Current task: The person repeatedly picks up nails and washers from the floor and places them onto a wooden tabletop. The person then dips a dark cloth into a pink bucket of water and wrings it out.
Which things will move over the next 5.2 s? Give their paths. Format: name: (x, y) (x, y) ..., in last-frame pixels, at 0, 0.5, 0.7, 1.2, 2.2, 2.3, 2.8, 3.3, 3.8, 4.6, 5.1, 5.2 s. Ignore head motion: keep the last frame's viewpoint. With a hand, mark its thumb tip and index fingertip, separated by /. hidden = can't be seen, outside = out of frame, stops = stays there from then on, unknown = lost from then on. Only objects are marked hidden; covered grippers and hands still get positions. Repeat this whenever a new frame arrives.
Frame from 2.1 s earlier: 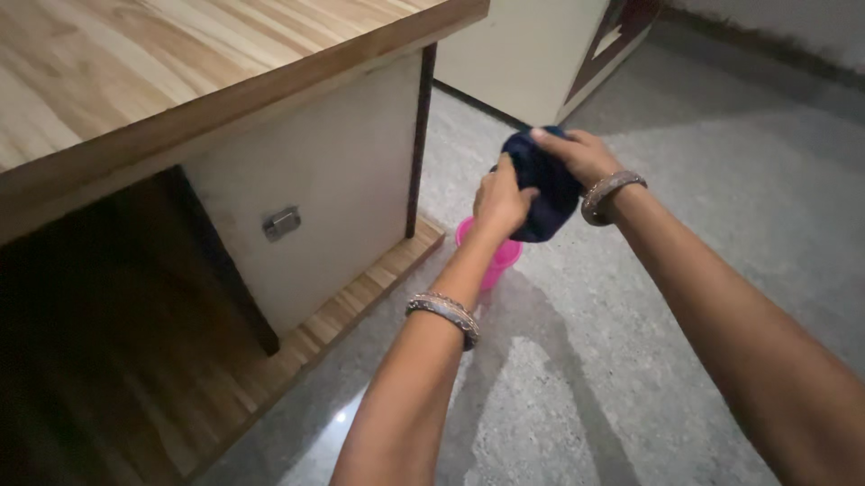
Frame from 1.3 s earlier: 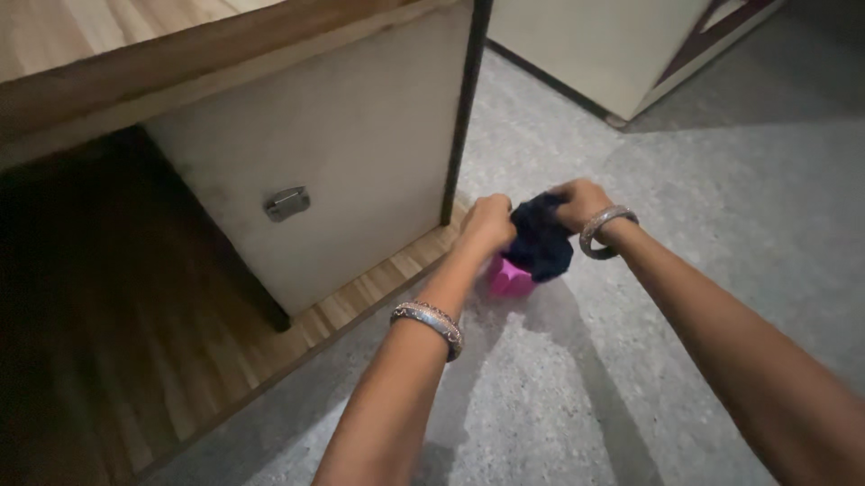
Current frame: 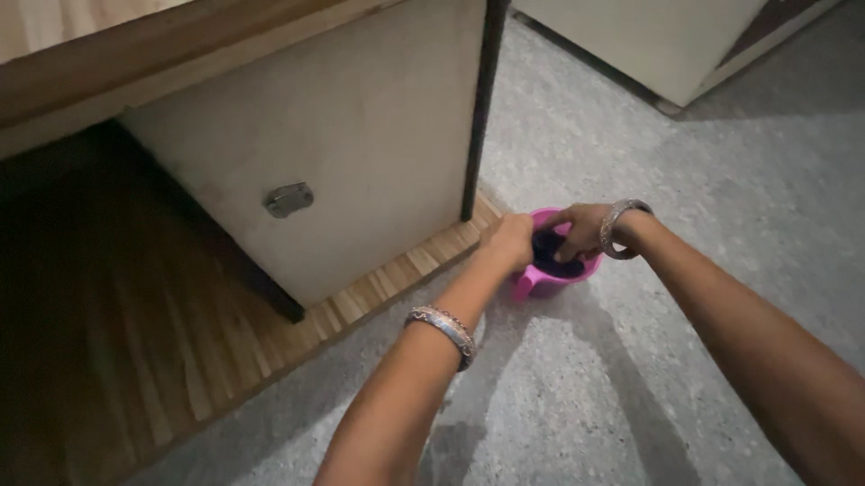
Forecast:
dark blue cloth: (553, 254) (553, 267) (560, 271) (552, 249) (584, 183) (582, 180) (572, 178) (562, 205) (585, 191) (562, 200) (592, 235) (591, 226)
left hand: (519, 260)/(523, 242) (522, 250)/(525, 237) (521, 245)/(526, 235) (522, 256)/(528, 245) (590, 248)/(546, 180) (590, 240)/(542, 181) (538, 198)/(528, 182) (536, 193)/(522, 178) (601, 211)/(535, 154) (586, 227)/(581, 209) (625, 261)/(614, 235) (615, 258)/(586, 234)
right hand: (568, 258)/(545, 232) (553, 258)/(535, 251) (542, 260)/(535, 254) (555, 241)/(547, 221) (629, 122)/(619, 120) (630, 112)/(620, 117) (673, 118)/(657, 127) (577, 239)/(587, 161) (576, 208)/(577, 191) (594, 167)/(587, 194) (562, 208)/(565, 198) (560, 203)/(572, 197)

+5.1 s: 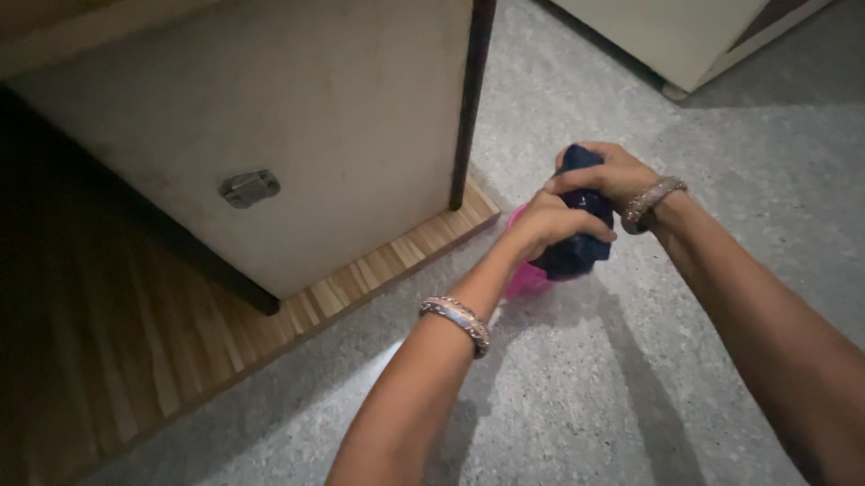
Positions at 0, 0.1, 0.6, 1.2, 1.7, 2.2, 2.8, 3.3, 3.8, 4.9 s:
dark blue cloth: (581, 209) (580, 202) (580, 181) (581, 215) (585, 219) (563, 192) (542, 155) (559, 173) (554, 218) (581, 229)
left hand: (611, 234)/(602, 210) (602, 232)/(575, 210) (584, 216)/(553, 161) (605, 203)/(607, 211) (620, 216)/(601, 192) (578, 214)/(547, 153) (578, 163)/(541, 168) (584, 221)/(549, 163) (584, 189)/(589, 220) (606, 245)/(579, 223)
right hand: (553, 182)/(555, 173) (551, 178)/(563, 173) (571, 162)/(581, 162) (611, 116)/(550, 135) (563, 113)/(575, 155) (567, 104)/(565, 147) (589, 103)/(566, 136) (576, 156)/(554, 162) (554, 179)/(542, 166) (550, 162)/(554, 182)

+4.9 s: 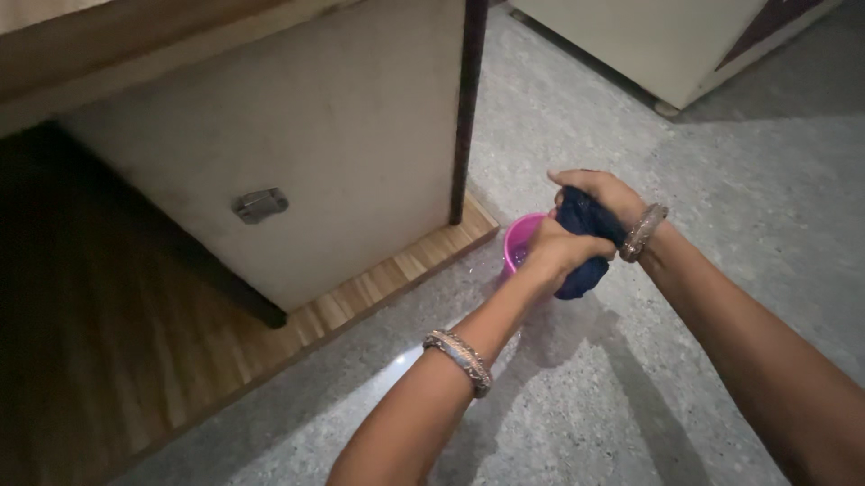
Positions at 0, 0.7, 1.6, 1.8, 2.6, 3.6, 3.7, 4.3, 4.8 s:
dark blue cloth: (587, 236) (554, 200) (577, 196) (575, 225) (570, 229) (573, 214) (575, 205) (590, 216) (561, 189)
left hand: (612, 251)/(585, 231) (588, 232)/(531, 220) (571, 148)/(597, 172) (617, 197)/(607, 221) (602, 261)/(537, 222) (581, 179)/(600, 220) (571, 160)/(610, 204) (618, 237)/(607, 238) (595, 209)/(550, 189)
right hand: (555, 172)/(559, 191) (545, 150)/(562, 162) (591, 155)/(577, 143) (580, 180)/(555, 161) (551, 161)/(556, 195) (640, 123)/(533, 148) (662, 121)/(546, 141) (572, 164)/(569, 172) (546, 146)/(559, 157)

